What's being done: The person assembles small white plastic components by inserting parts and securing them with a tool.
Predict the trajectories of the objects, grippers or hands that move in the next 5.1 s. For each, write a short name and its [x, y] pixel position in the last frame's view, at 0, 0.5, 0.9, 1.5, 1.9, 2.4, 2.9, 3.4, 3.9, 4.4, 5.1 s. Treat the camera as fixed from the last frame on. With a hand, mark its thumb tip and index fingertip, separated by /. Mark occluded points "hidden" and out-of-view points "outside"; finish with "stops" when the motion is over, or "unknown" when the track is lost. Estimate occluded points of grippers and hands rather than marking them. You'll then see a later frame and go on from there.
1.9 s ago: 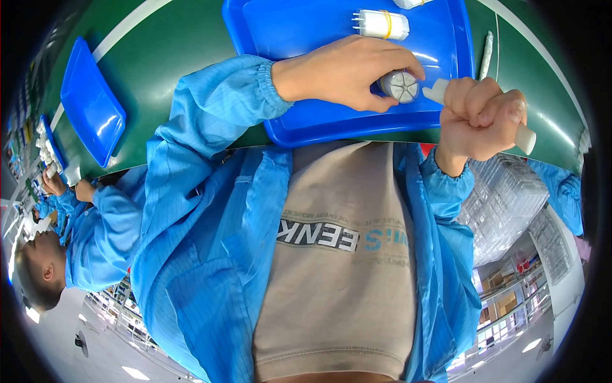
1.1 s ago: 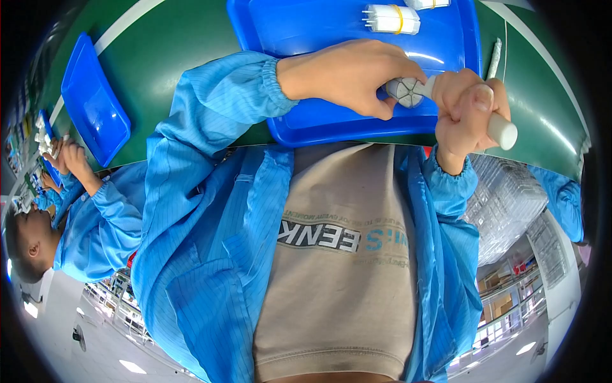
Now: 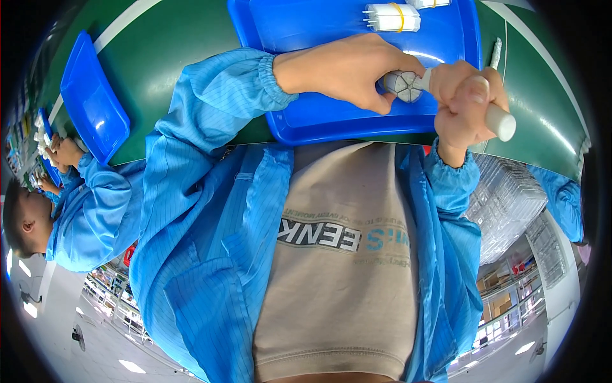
white glue applicator tube: [461, 101] [482, 111] [468, 95] [462, 101] [464, 89] [451, 91] [459, 84] [465, 16] [413, 38] [477, 71] [481, 107]
banded bundle of white plastic parts: [404, 85] [406, 81] [401, 82] [400, 84] [399, 82] [397, 82] [398, 80] [381, 43] hidden hidden hidden
banded bundle of white plastic parts: [393, 17] [393, 17] [393, 17] [393, 17] [393, 17] [393, 17] [393, 17] [393, 17] [374, 21] [405, 48] [406, 82]
left hand: [387, 99]/[414, 79] [401, 97]/[430, 67] [387, 95]/[424, 66] [396, 100]/[427, 72] [388, 98]/[438, 42] [390, 97]/[440, 34] [388, 96]/[437, 38] [399, 79]/[440, 34] unknown
right hand: [464, 79]/[466, 104] [517, 102]/[490, 114] [492, 79]/[472, 98] [466, 87]/[461, 100] [485, 75]/[467, 93] [440, 72]/[440, 88] [473, 66]/[463, 89] [457, 14]/[456, 0] [378, 45]/[379, 5] [448, 54]/[447, 25] [510, 89]/[488, 106]

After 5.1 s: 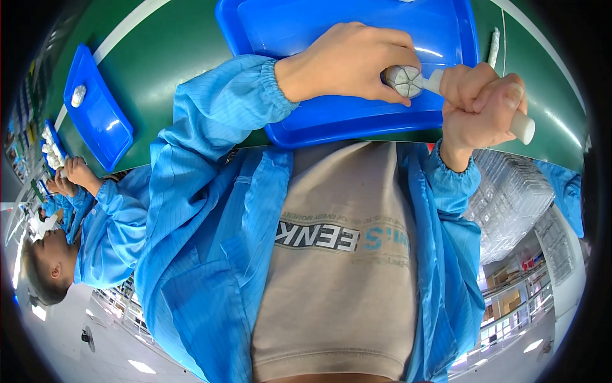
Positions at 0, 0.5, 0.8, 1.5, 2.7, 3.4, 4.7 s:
white glue applicator tube: [476, 103] [463, 92] [465, 86] [472, 97] [461, 85] [454, 85] [452, 81]
left hand: [404, 100]/[411, 69] [405, 100]/[409, 67] [405, 100]/[412, 64] [392, 99]/[417, 74] [386, 98]/[418, 58] [383, 97]/[406, 69] [394, 107]/[403, 66]
right hand: [505, 83]/[484, 102] [480, 57]/[468, 87] [490, 57]/[474, 85] [500, 75]/[480, 99] [488, 62]/[467, 85] [461, 57]/[455, 81] [463, 47]/[453, 74]

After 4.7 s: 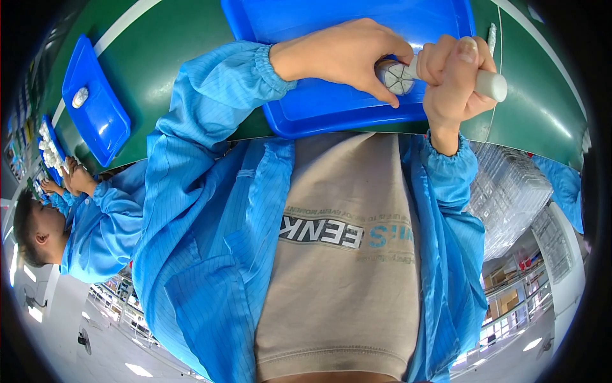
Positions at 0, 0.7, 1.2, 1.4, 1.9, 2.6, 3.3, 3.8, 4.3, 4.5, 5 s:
white glue applicator tube: [454, 76] [455, 86] [448, 80] [447, 68] [443, 61] [471, 0] [439, 13] [439, 52] [481, 81] [473, 88] [466, 79]
banded bundle of white plastic parts: [395, 78] [395, 79] [394, 80] [390, 73] [387, 68] outside hidden hidden hidden hidden hidden
banded bundle of white plastic parts: hidden hidden hidden outside outside outside outside [392, 31] [394, 68] stops
left hand: [395, 104]/[405, 63] [388, 98]/[398, 75] [386, 98]/[393, 78] [383, 90]/[391, 67] [380, 92]/[384, 69] [390, 28]/outside unknown
right hand: [465, 42]/[455, 69] [467, 71]/[455, 86] [445, 71]/[438, 84] [450, 47]/[442, 68] [408, 37]/[420, 61] outside [395, 14]/outside [406, 59]/[414, 18] [510, 61]/[490, 74] [488, 69]/[479, 93] [470, 43]/[465, 76]

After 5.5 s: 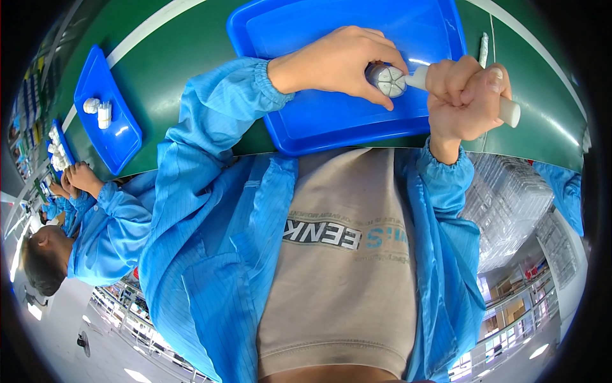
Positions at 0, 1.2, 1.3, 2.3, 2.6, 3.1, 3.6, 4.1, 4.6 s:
white glue applicator tube: [462, 95] [458, 87] [460, 89] [451, 82] [458, 83] [448, 83] [457, 83] [445, 75] [514, 108]
banded bundle of white plastic parts: [386, 79] [388, 74] [388, 74] [389, 78] [393, 76] [395, 75] [393, 72] [390, 70] outside
left hand: [389, 106]/[401, 72] [386, 96]/[409, 66] [385, 95]/[411, 64] [389, 93]/[416, 59] [390, 94]/[427, 54] [383, 94]/[425, 57] [386, 89]/[424, 52] [381, 85]/[417, 47] outside
right hand: [488, 71]/[473, 98] [484, 65]/[469, 90] [484, 67]/[469, 92] [473, 54]/[463, 83] [485, 59]/[471, 86] [449, 52]/[451, 83] [476, 60]/[467, 84] [431, 50]/[433, 66] [525, 86]/[510, 98]

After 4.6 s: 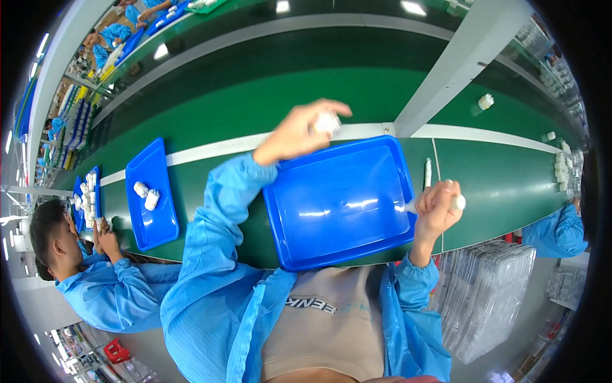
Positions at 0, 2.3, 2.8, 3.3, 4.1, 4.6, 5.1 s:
white glue applicator tube: [438, 203] [319, 199] [321, 189] [358, 176] [354, 174] [350, 179] [359, 176]
banded bundle of white plastic parts: [326, 124] [350, 57] stops
blue plastic tray: [339, 202] [246, 199] [248, 191] [283, 187] [280, 195] [275, 200] [284, 199]
banded bundle of white plastic parts: hidden hidden hidden [146, 170] [146, 170] [146, 170] [167, 144]
left hand: [330, 137]/[345, 113] [152, 246]/[152, 244] [160, 160]/[160, 156] [227, 161]/[207, 160] [154, 178]/[147, 184] [147, 190]/[123, 191] [180, 124]/[172, 129]
right hand: [441, 183]/[435, 198] [296, 179]/[298, 188] [301, 177]/[306, 164] [337, 138]/[343, 163] [333, 154]/[343, 169] [328, 158]/[336, 174] [335, 168]/[349, 179]

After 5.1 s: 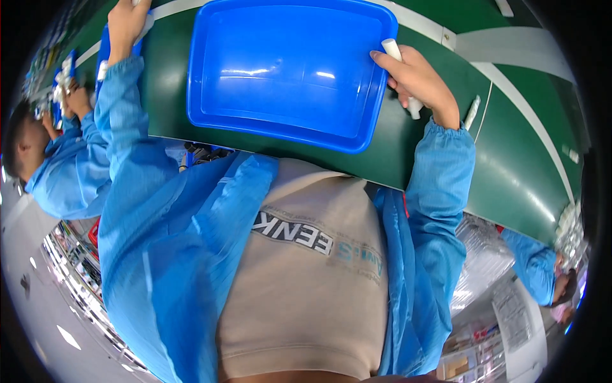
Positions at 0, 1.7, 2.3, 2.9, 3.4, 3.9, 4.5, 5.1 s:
white glue applicator tube: [403, 78] [434, 130] [471, 135] [458, 137] [452, 133] [464, 145] [450, 142] [453, 149]
blue plastic tray: [290, 72] [353, 103] stops
banded bundle of white plastic parts: [102, 71] hidden [411, 107] [404, 120] [406, 122] [401, 126] [401, 129] [400, 138]
banded bundle of white plastic parts: [137, 3] [347, 107] hidden hidden hidden hidden hidden hidden
left hand: outside [366, 81]/[386, 61] [407, 119]/[424, 103] [398, 127]/[408, 110] [398, 126]/[402, 112] [386, 120]/[386, 102] [387, 138]/[397, 125] [390, 150]/[398, 133]
right hand: [374, 54]/[386, 75] [423, 118]/[429, 109] [527, 150]/[496, 113] [500, 144]/[474, 127] [480, 120]/[463, 131] [502, 147]/[479, 150] [469, 131]/[459, 141] [484, 146]/[463, 152]

